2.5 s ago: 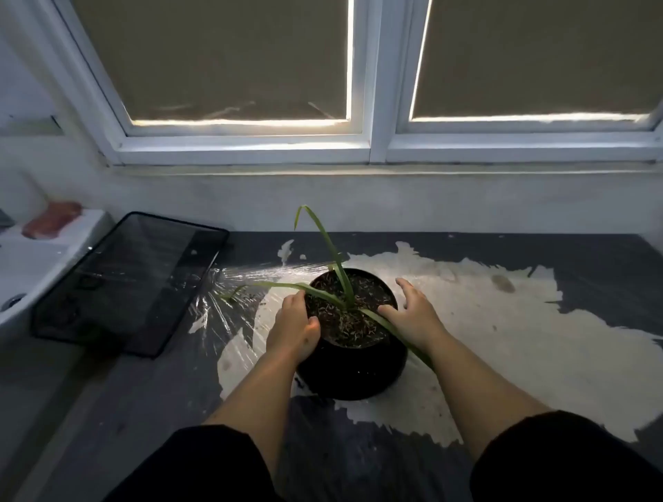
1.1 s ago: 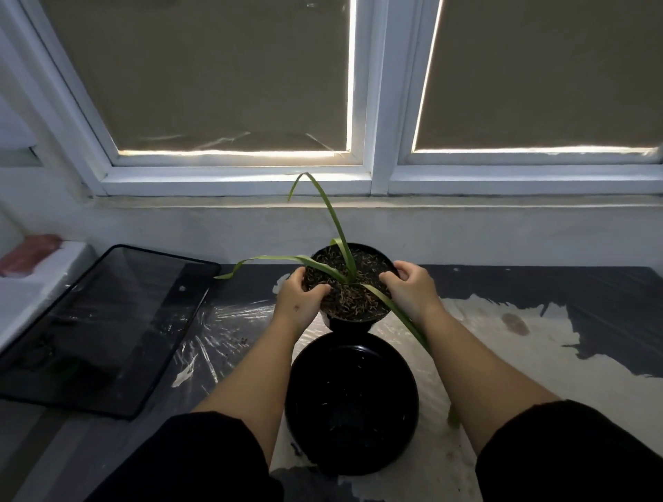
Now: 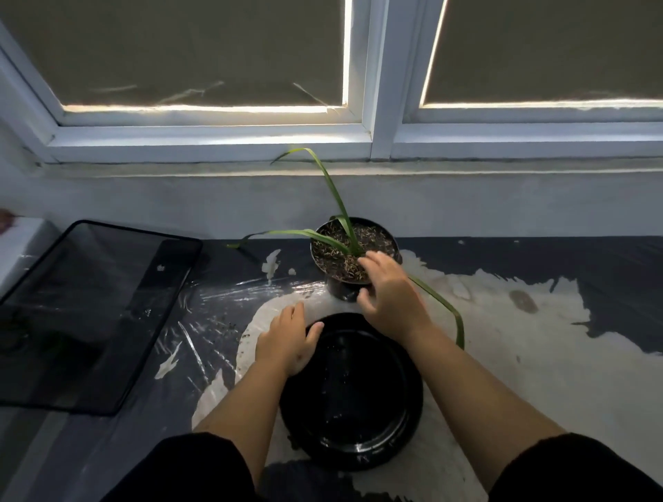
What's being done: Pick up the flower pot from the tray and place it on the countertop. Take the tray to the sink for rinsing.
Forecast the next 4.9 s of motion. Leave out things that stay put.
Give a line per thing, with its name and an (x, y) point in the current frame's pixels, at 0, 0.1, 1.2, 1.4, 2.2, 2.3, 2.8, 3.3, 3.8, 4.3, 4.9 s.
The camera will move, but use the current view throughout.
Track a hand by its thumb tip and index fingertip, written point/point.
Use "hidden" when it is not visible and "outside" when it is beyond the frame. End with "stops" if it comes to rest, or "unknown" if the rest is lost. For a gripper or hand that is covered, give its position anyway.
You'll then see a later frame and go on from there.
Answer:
round black tray: (351, 391) (351, 391) (277, 368) (209, 379) outside outside outside outside outside outside outside
left hand: (320, 320)/(300, 300) (319, 340)/(301, 319) (196, 447)/(173, 402) (97, 480)/(58, 438) outside outside outside outside outside outside outside
right hand: (364, 286)/(361, 252) (365, 318)/(364, 281) (343, 403)/(335, 353) (255, 412)/(229, 376) outside outside outside outside outside outside outside

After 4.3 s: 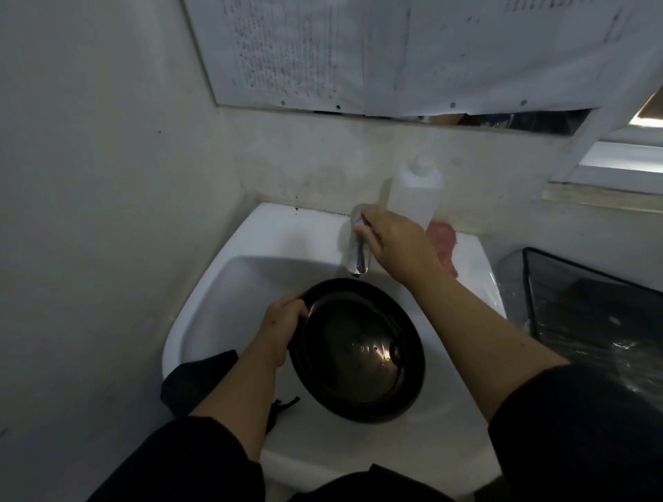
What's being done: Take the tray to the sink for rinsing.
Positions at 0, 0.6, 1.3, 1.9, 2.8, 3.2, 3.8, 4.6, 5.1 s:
round black tray: (356, 350) (364, 348) (356, 340) (358, 360) (362, 337) (373, 341) (371, 344) (371, 329) (355, 358)
left hand: (303, 317)/(318, 306) (303, 329)/(321, 302) (295, 339)/(303, 312) (298, 346)/(313, 340) (301, 324)/(310, 316) (302, 305)/(314, 318) (305, 346)/(291, 326) (302, 333)/(310, 331) (288, 338)/(295, 342)
right hand: (357, 222)/(366, 225) (404, 267)/(406, 264) (416, 296)/(407, 297) (419, 328)/(415, 327) (433, 322)/(424, 310) (437, 330)/(431, 320) (429, 331)/(421, 327) (435, 303)/(425, 311) (416, 334)/(410, 329)

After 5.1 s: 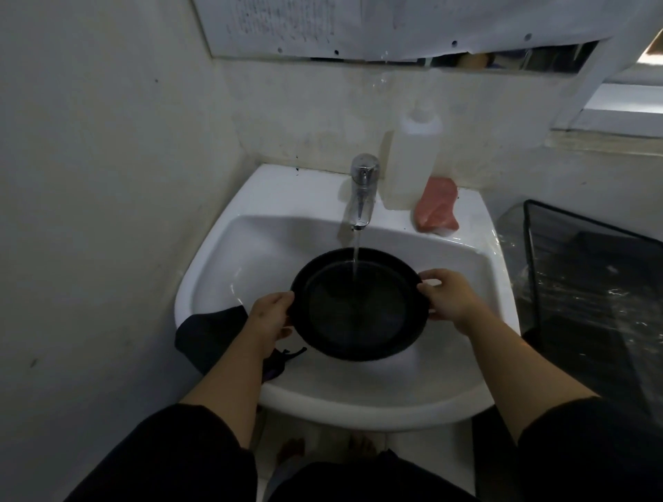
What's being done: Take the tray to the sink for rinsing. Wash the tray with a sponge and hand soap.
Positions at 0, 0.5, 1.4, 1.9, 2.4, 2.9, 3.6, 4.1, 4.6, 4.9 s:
round black tray: (358, 303) (336, 295) (295, 292) (303, 288) (335, 315) (345, 318) (347, 312) stops
pink sponge: (437, 205) (437, 205) (437, 205) (437, 205) (437, 205) (437, 205) (428, 224) (411, 156) (413, 141) (412, 144)
left hand: (294, 291)/(300, 296) (300, 262)/(294, 252) (263, 260)/(256, 257) (290, 262)/(284, 253) (290, 304)/(290, 299) (298, 310)/(298, 315) (425, 230)/(436, 228) (401, 163)/(408, 149) (392, 136)/(406, 131) (390, 140)/(406, 134)
right hand: (417, 284)/(412, 280) (397, 299)/(397, 293) (369, 217)/(357, 179) (365, 220)/(359, 179) (401, 222)/(399, 188) (445, 235)/(436, 216) (438, 253)/(436, 247) (444, 54)/(432, 68) (404, 52)/(396, 88) (393, 57)/(387, 91)

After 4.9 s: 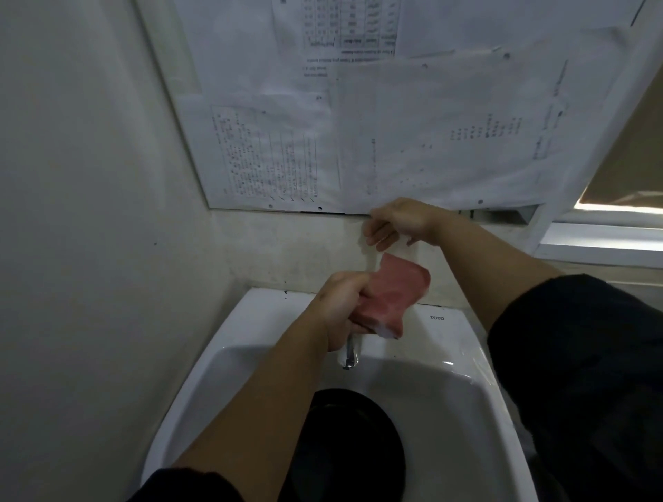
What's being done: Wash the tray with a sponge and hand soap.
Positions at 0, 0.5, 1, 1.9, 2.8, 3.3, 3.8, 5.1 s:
pink sponge: (393, 295) (386, 287) (386, 293) (385, 290) (380, 293) (380, 293) (381, 300) (381, 453)
left hand: (372, 292)/(386, 283) (367, 289)/(381, 281) (366, 294)/(381, 291) (367, 293)/(383, 286) (364, 293)/(379, 288) (363, 294)/(378, 286) (359, 305)/(381, 288) (295, 443)/(267, 427)
right hand: (369, 214)/(365, 238) (366, 227)/(365, 252) (366, 230)/(366, 255) (362, 228)/(365, 256) (362, 225)/(365, 252) (363, 218)/(365, 246) (374, 186)/(375, 213) (372, 432)/(367, 434)

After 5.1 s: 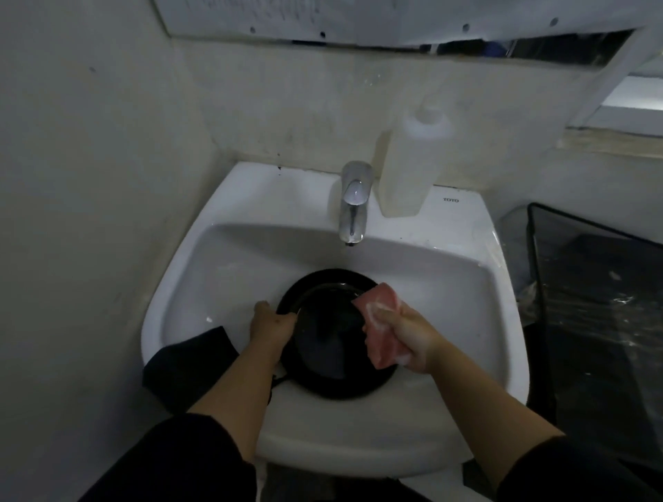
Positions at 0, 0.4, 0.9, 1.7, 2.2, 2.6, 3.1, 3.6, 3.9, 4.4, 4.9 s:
round black tray: (337, 333) (347, 330) (360, 346) (370, 342) (369, 336) (364, 316) (360, 325) (384, 348) (384, 348) (391, 349) (370, 338)
pink sponge: (380, 325) (373, 326) (359, 300) (329, 300) (326, 316) (346, 307) (347, 315) (330, 303) (322, 305) (369, 280) (398, 311)
left hand: (294, 317)/(266, 303) (305, 311)/(303, 299) (306, 306)/(317, 297) (306, 305)/(318, 296) (304, 295)/(322, 295) (295, 274)/(313, 279) (281, 288)/(304, 294) (308, 293)/(329, 297) (303, 295)/(324, 298) (317, 290)/(338, 298) (299, 287)/(317, 292)
right hand: (371, 308)/(366, 309) (379, 292)/(363, 296) (354, 311)/(362, 273) (326, 312)/(327, 288) (334, 326)/(323, 307) (343, 321)/(342, 293) (353, 334)/(344, 309) (336, 322)/(327, 298) (330, 321)/(322, 301) (367, 292)/(369, 273) (398, 334)/(409, 314)

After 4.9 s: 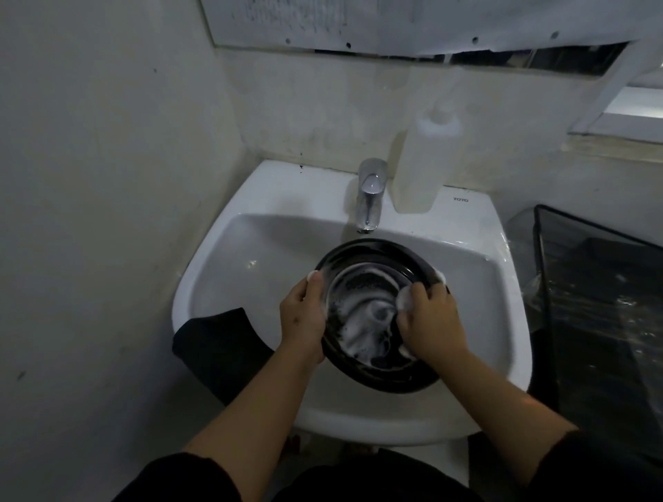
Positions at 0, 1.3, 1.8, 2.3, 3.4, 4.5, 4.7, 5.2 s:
round black tray: (381, 316) (381, 320) (413, 329) (380, 322) (395, 323) (399, 327) (394, 327) (360, 310)
pink sponge: (407, 300) (384, 346) (347, 283) (378, 350) (333, 283) (362, 280) (338, 308) (375, 343)
left hand: (317, 269)/(333, 274) (313, 270)/(328, 282) (339, 275)/(355, 283) (318, 276)/(334, 295) (313, 274)/(331, 284) (322, 280)/(341, 295) (318, 278)/(336, 292) (291, 263)/(310, 273)
right hand: (407, 322)/(418, 303) (398, 350)/(376, 337) (350, 321)/(351, 304) (375, 346)/(386, 350) (333, 309)/(319, 287) (358, 321)/(358, 287) (346, 322)/(341, 300) (364, 344)/(380, 352)

